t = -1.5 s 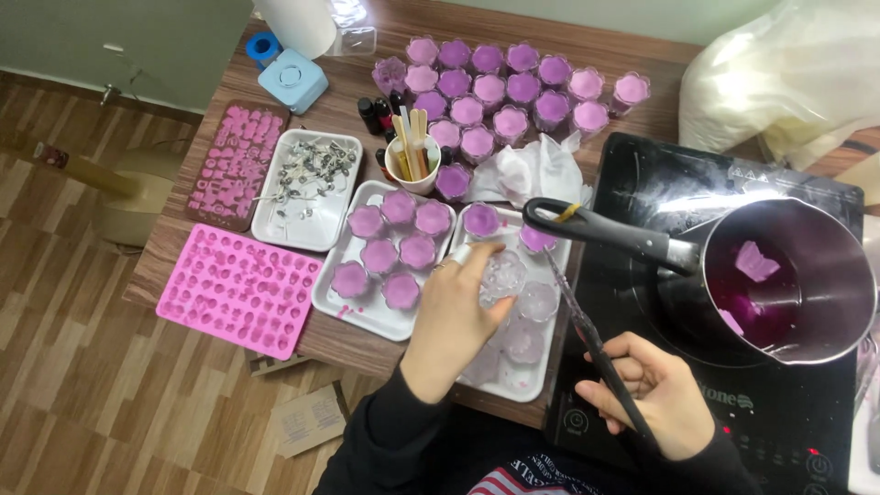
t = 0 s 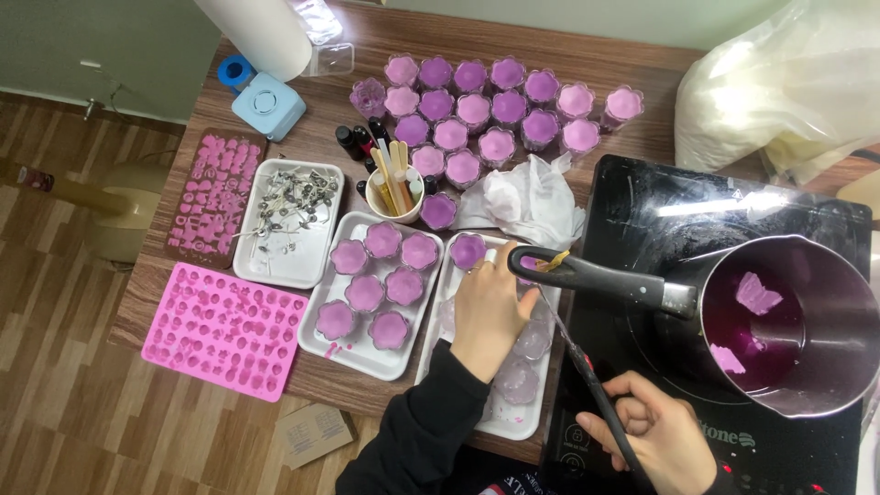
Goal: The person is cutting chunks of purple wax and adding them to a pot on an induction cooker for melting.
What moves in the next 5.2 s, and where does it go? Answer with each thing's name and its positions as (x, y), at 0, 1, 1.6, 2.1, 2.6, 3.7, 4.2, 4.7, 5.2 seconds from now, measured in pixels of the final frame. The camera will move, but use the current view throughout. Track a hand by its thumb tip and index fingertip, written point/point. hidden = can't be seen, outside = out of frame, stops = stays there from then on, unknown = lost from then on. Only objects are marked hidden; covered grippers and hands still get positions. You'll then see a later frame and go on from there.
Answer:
black-handled scissors with red pivot: (582, 362) (580, 384) (822, 440) outside outside (876, 347) (866, 335) outside (866, 349)
steel saucepan with black handle: (787, 325) (787, 325) (787, 325) (787, 325) (809, 319) (832, 318) (819, 305) (860, 302) (860, 302)
clear flower-shaped cup with purple wax: (528, 275) (514, 350) (717, 381) (701, 348) (690, 287) (741, 220) (767, 190) (810, 284) (810, 285)
left hand: (535, 292)/(517, 245) (526, 378)/(507, 324) (725, 425)/(726, 345) (729, 372)/(722, 324) (712, 308)/(711, 265) (769, 247)/(762, 204) (789, 220)/(793, 171) (852, 346)/(844, 255) (817, 337)/(855, 255)
right hand: (579, 415)/(597, 401) (584, 444)/(601, 419) (814, 489)/(850, 453) outside outside (879, 404)/outside (867, 394)/outside outside outside

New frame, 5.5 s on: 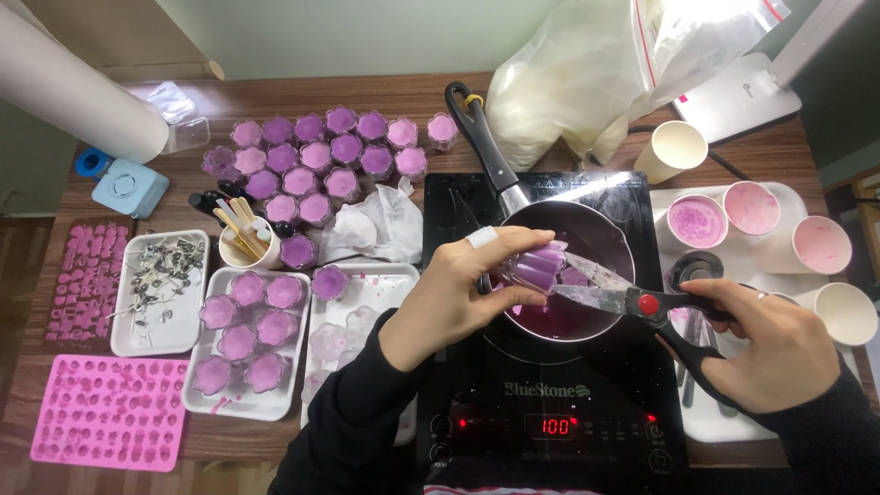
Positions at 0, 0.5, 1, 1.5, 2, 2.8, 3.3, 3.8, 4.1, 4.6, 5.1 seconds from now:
black-handled scissors with red pivot: (646, 304) (637, 298) (621, 301) (618, 297) (620, 290) (625, 289) (636, 292) (644, 290) (643, 283) (646, 272) (651, 263)
clear flower-shaped cup with purple wax: (535, 267) (539, 270) (538, 282) (539, 276) (542, 271) (534, 260) (519, 258) stops
purple wax chunk: hidden hidden hidden hidden (554, 270) (564, 264) (570, 266) (569, 275) (573, 279) (584, 274) (559, 298)
left hand: (542, 303)/(551, 237) (546, 304)/(554, 240) (548, 319)/(563, 255) (546, 314)/(562, 252) (546, 302)/(563, 244) (546, 288)/(551, 237) (534, 284)/(537, 232) (536, 282)/(533, 229) (532, 282)/(530, 228) (539, 284)/(525, 229) (531, 288)/(525, 234)
right hand: (682, 347)/(691, 286) (682, 336)/(681, 276) (679, 335)/(663, 283) (677, 334)/(661, 285) (677, 320)/(670, 289) (665, 317)/(669, 290) (678, 320)/(689, 294) (716, 323)/(717, 284) (718, 289)/(714, 277) (705, 279)/(706, 256) (727, 273)/(732, 264)

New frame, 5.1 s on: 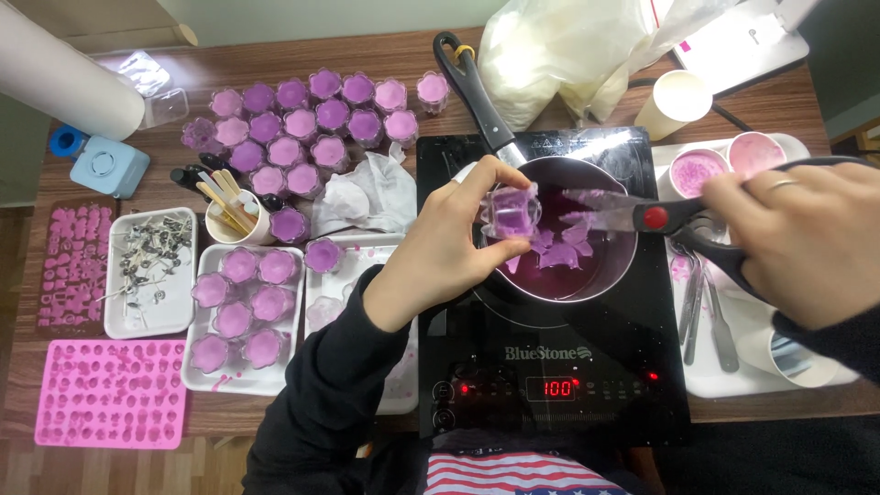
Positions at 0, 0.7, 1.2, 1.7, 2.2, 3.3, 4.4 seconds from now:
black-handled scissors with red pivot: (655, 217) (650, 249) (634, 255) (623, 248) (613, 243) (620, 246) (639, 246)
clear flower-shaped cup with purple wax: (510, 213) (524, 219) (516, 224) (536, 230) (541, 221) (554, 214) (559, 221)
left hand: (530, 245)/(523, 187) (537, 244)/(541, 187) (515, 237)/(532, 191) (527, 231)/(547, 202) (516, 195)/(527, 195) (551, 176)/(552, 174) (576, 273)/(602, 197)
right hand: (734, 223)/(740, 213) (731, 302)/(719, 250) (698, 306)/(701, 253) (694, 291)/(688, 241) (658, 293)/(675, 248) (634, 310)/(659, 277) (652, 293)/(681, 235)

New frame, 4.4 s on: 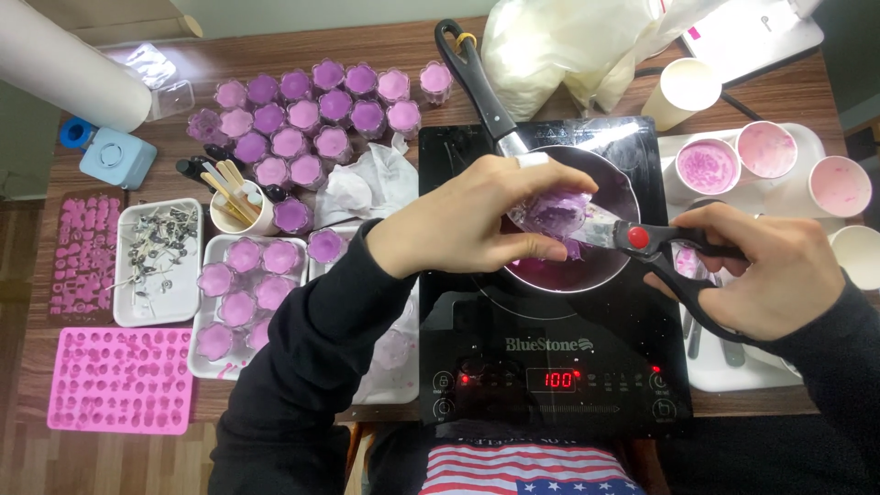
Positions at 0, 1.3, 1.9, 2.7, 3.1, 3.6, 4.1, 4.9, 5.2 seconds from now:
black-handled scissors with red pivot: (638, 238) (645, 246) (683, 234) (618, 228) (617, 237) (616, 230) (630, 248) (640, 239) (677, 226)
clear flower-shaped cup with purple wax: (553, 212) (507, 196) (509, 204) (547, 210) (544, 208) (547, 201) (549, 187) (519, 199) (508, 189)
left hand: (570, 264)/(596, 187) (537, 237)/(534, 175) (536, 242)/(533, 177) (545, 204)/(577, 178) (531, 192)/(566, 170) (538, 191)/(570, 166) (533, 177)/(563, 157) (540, 236)/(527, 157) (511, 190)/(514, 174)
right hand: (650, 285)/(680, 227) (729, 292)/(719, 241) (709, 295)/(739, 272) (650, 285)/(691, 253) (700, 285)/(684, 233) (684, 280)/(681, 241) (720, 296)/(699, 240) (710, 271)/(716, 236) (743, 286)/(733, 234)

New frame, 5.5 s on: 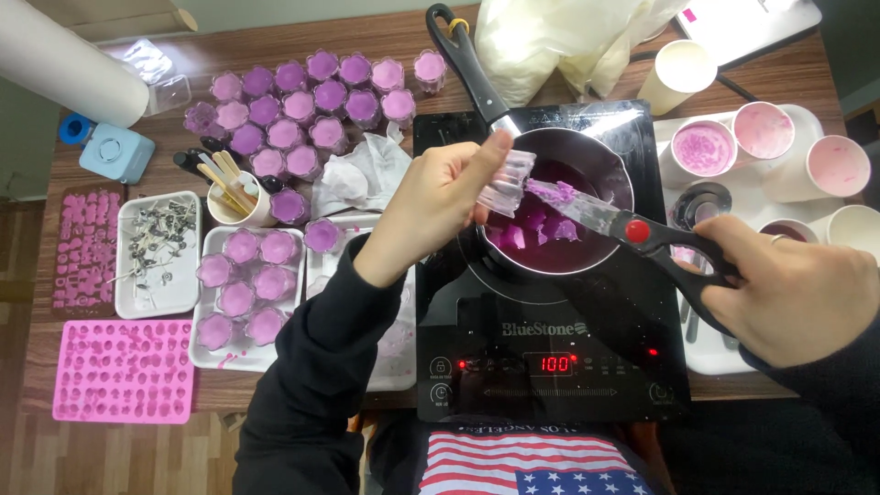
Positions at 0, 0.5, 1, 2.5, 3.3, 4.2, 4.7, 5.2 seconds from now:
black-handled scissors with red pivot: (637, 231) (622, 242) (628, 244) (643, 236) (643, 239) (641, 235) (604, 268) (599, 258)
clear flower-shaped cup with purple wax: (505, 182) (523, 199) (519, 193) (536, 182) (500, 188) (493, 220) (483, 235) (519, 234)
left hand: (499, 141)/(479, 201) (540, 164)/(492, 212) (533, 160)/(486, 207) (538, 198)/(543, 151) (506, 209)/(491, 169) (507, 247)/(495, 183) (480, 253)/(489, 204) (508, 218)/(558, 200)
right hand: (690, 279)/(709, 242) (685, 283)/(702, 266) (687, 288)/(714, 269) (663, 287)/(691, 244) (701, 277)/(709, 237) (639, 302)/(651, 268) (597, 337)/(598, 307) (634, 306)/(650, 272)

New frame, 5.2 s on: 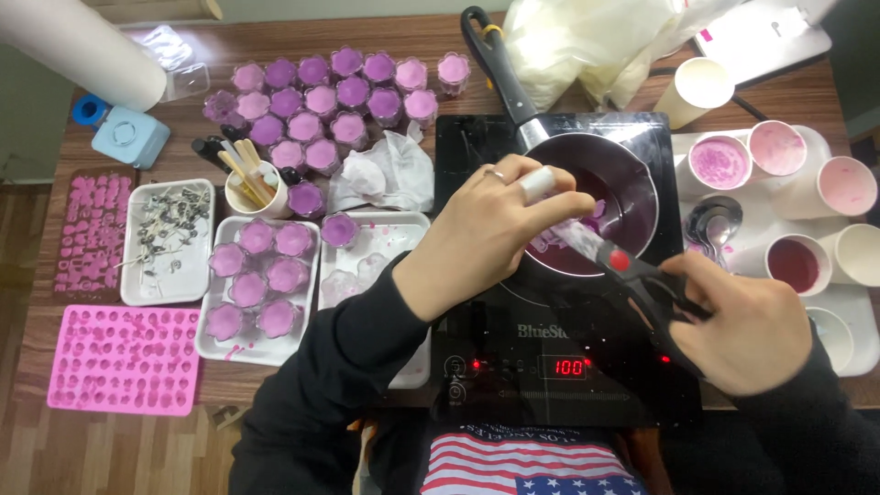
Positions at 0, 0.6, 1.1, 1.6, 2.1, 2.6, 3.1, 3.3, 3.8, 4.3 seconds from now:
black-handled scissors with red pivot: (617, 260) (644, 266) (646, 261) (638, 250) (628, 257) (652, 262) (596, 257) (545, 269) (436, 287) (441, 277)
clear flower-shaped cup with purple wax: (546, 231) (565, 219) (562, 215) (571, 217) (565, 216) (542, 208) (489, 215) (450, 238) (362, 247) (386, 243)
left hand: (534, 216)/(589, 198) (564, 196)/(601, 185) (562, 193)/(594, 178) (561, 195)/(603, 179) (560, 247)/(573, 184) (549, 234)/(545, 182) (508, 247)/(480, 159) (474, 269)/(442, 195) (384, 266)/(351, 214) (396, 261)/(364, 209)
right hand: (651, 309)/(668, 276) (703, 322)/(712, 291) (703, 320)/(708, 279) (686, 302)/(696, 262) (676, 297)/(689, 277) (697, 307)/(717, 278) (590, 323)/(603, 291) (545, 332)/(557, 306) (436, 339)/(448, 324) (435, 325)/(452, 320)

